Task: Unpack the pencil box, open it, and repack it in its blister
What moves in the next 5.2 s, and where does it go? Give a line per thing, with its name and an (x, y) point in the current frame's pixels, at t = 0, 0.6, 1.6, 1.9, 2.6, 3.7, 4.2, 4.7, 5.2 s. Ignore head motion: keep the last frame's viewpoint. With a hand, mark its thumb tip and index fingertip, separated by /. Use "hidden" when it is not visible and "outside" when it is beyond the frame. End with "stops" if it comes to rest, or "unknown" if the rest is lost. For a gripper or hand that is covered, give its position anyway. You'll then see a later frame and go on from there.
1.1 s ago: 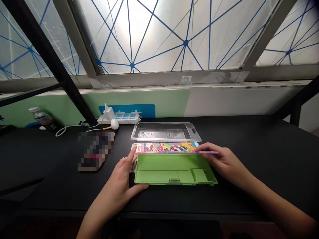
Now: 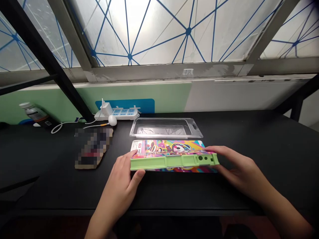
green cartoon pencil box: (174, 161) (173, 167) (166, 159) (164, 155) (167, 158) (168, 130) (164, 127) (164, 128) (147, 126)
clear plastic blister tray: (166, 127) (166, 127) (166, 127) (166, 127) (166, 127) (166, 127) (166, 127) (166, 126) (147, 124)
colorful printed backing card: (169, 149) (169, 149) (169, 149) (169, 149) (169, 149) (169, 149) (169, 149) (162, 142) (165, 141)
left hand: (141, 166)/(139, 152) (151, 180)/(138, 145) (144, 169)/(133, 141) (126, 171)/(135, 149) (134, 166)/(132, 148) (147, 141)/(136, 117) (147, 132)/(142, 121) (154, 140)/(156, 127) (148, 137)/(145, 125)
right hand: (214, 161)/(206, 149) (195, 159)/(191, 152) (170, 147)/(170, 145) (175, 167)/(174, 165) (203, 176)/(196, 149) (201, 144)/(198, 126) (187, 134)/(184, 123) (180, 162)/(170, 150) (176, 158)/(172, 147)

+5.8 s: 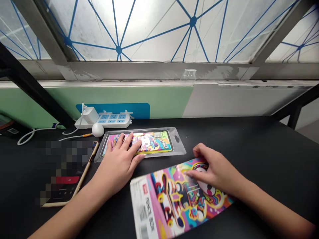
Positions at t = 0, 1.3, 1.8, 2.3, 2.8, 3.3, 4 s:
green cartoon pencil box: (141, 143) (145, 162) (144, 162) (146, 163) (150, 164) (162, 172) hidden
clear plastic blister tray: (142, 144) (150, 169) (149, 172) (154, 172) (157, 175) (167, 190) hidden
colorful printed backing card: (183, 195) (211, 165) (213, 164) (227, 169) (228, 175) (227, 176) (171, 174)
left hand: (141, 155)/(141, 143) (148, 169)/(149, 152) (148, 169)/(150, 153) (149, 170)/(153, 153) (157, 170)/(158, 155) (126, 139)/(134, 136) (115, 140)/(129, 136)
right hand: (185, 169)/(196, 161) (201, 145)/(205, 147) (204, 144)/(204, 143) (194, 149)/(200, 150) (191, 150)/(197, 153) (196, 156)/(200, 155) (143, 169)/(150, 151)

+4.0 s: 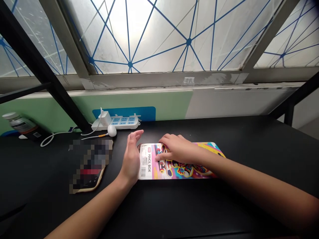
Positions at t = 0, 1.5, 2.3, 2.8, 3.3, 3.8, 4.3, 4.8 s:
clear plastic blister tray: hidden (172, 149) (173, 155) (174, 151) (175, 153) (177, 161) hidden hidden
colorful printed backing card: (180, 161) (173, 156) (176, 169) (175, 163) (174, 138) (175, 148) (173, 154) (175, 155)
left hand: (133, 134)/(142, 132) (146, 138)/(149, 142) (158, 164)/(161, 144) (158, 158)/(168, 141) (159, 153)/(160, 133) (162, 158)/(164, 152) (156, 164)/(164, 156) (165, 173)/(161, 143)
right hand: (156, 159)/(160, 146) (197, 154)/(204, 155) (188, 163)/(182, 144) (188, 155)/(187, 136) (190, 153)/(192, 135) (194, 155)/(189, 151) (189, 163)/(182, 156) (184, 184)/(172, 156)

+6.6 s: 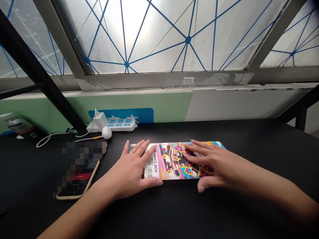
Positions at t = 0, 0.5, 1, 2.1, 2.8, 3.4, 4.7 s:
green cartoon pencil box: hidden (148, 164) (158, 161) (149, 154) (153, 148) (159, 151) (153, 150)
clear plastic blister tray: hidden (146, 165) (158, 163) (149, 157) (153, 152) (161, 155) (156, 159)
colorful printed backing card: (189, 161) (198, 160) (209, 159) (214, 154) (217, 194) (170, 186) (176, 222)
left hand: (163, 182)/(155, 147) (161, 180)/(155, 147) (158, 179)/(155, 148) (148, 160)/(148, 149) (146, 154)/(148, 143) (151, 157)/(155, 146) (142, 151)/(140, 133)
right hand: (198, 190)/(182, 155) (180, 198)/(166, 157) (196, 181)/(185, 158) (192, 162)/(171, 153) (189, 217)/(165, 198) (137, 206)/(133, 191) (170, 156)/(170, 143)

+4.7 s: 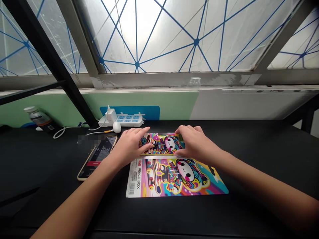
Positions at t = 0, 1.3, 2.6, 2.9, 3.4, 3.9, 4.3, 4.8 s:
green cartoon pencil box: (161, 144) (178, 183) (185, 185) (183, 188) (178, 180) (177, 182) (181, 190) (184, 183)
left hand: (151, 144)/(149, 129) (147, 197)/(140, 160) (147, 196)/(145, 169) (146, 191)/(148, 176) (147, 192)/(143, 161) (147, 191)/(141, 156) (139, 189)/(148, 170) (146, 191)/(144, 164)
right hand: (176, 150)/(176, 138) (203, 201)/(199, 167) (211, 198)/(211, 176) (215, 180)/(212, 169) (208, 175)/(202, 164) (178, 165)/(175, 170) (188, 184)/(183, 182) outside/(208, 170)

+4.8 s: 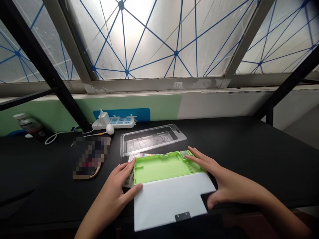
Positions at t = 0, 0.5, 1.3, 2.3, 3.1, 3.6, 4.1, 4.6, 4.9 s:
green cartoon pencil box: (168, 170) (169, 171) (151, 137) (151, 137) (146, 146) (147, 147) (148, 147) (149, 148) (154, 147)
colorful printed backing card: (145, 155) (145, 155) (145, 155) (164, 171) (195, 152) (194, 148) (199, 145) (194, 149) (194, 151)
left hand: (137, 180)/(135, 158) (135, 183)/(133, 159) (136, 145)/(131, 131) (141, 147)/(141, 138) (146, 146)/(148, 142) (147, 148)/(148, 141) (147, 148)/(149, 140) (150, 149)/(151, 142) (149, 143)/(151, 138)
right hand: (206, 207)/(187, 158) (195, 183)/(188, 155) (169, 142)/(164, 129) (160, 174)/(161, 156) (184, 140)/(193, 144) (181, 136)/(182, 138) (185, 136)/(188, 138) (178, 137)/(181, 140) (178, 139)/(181, 142)

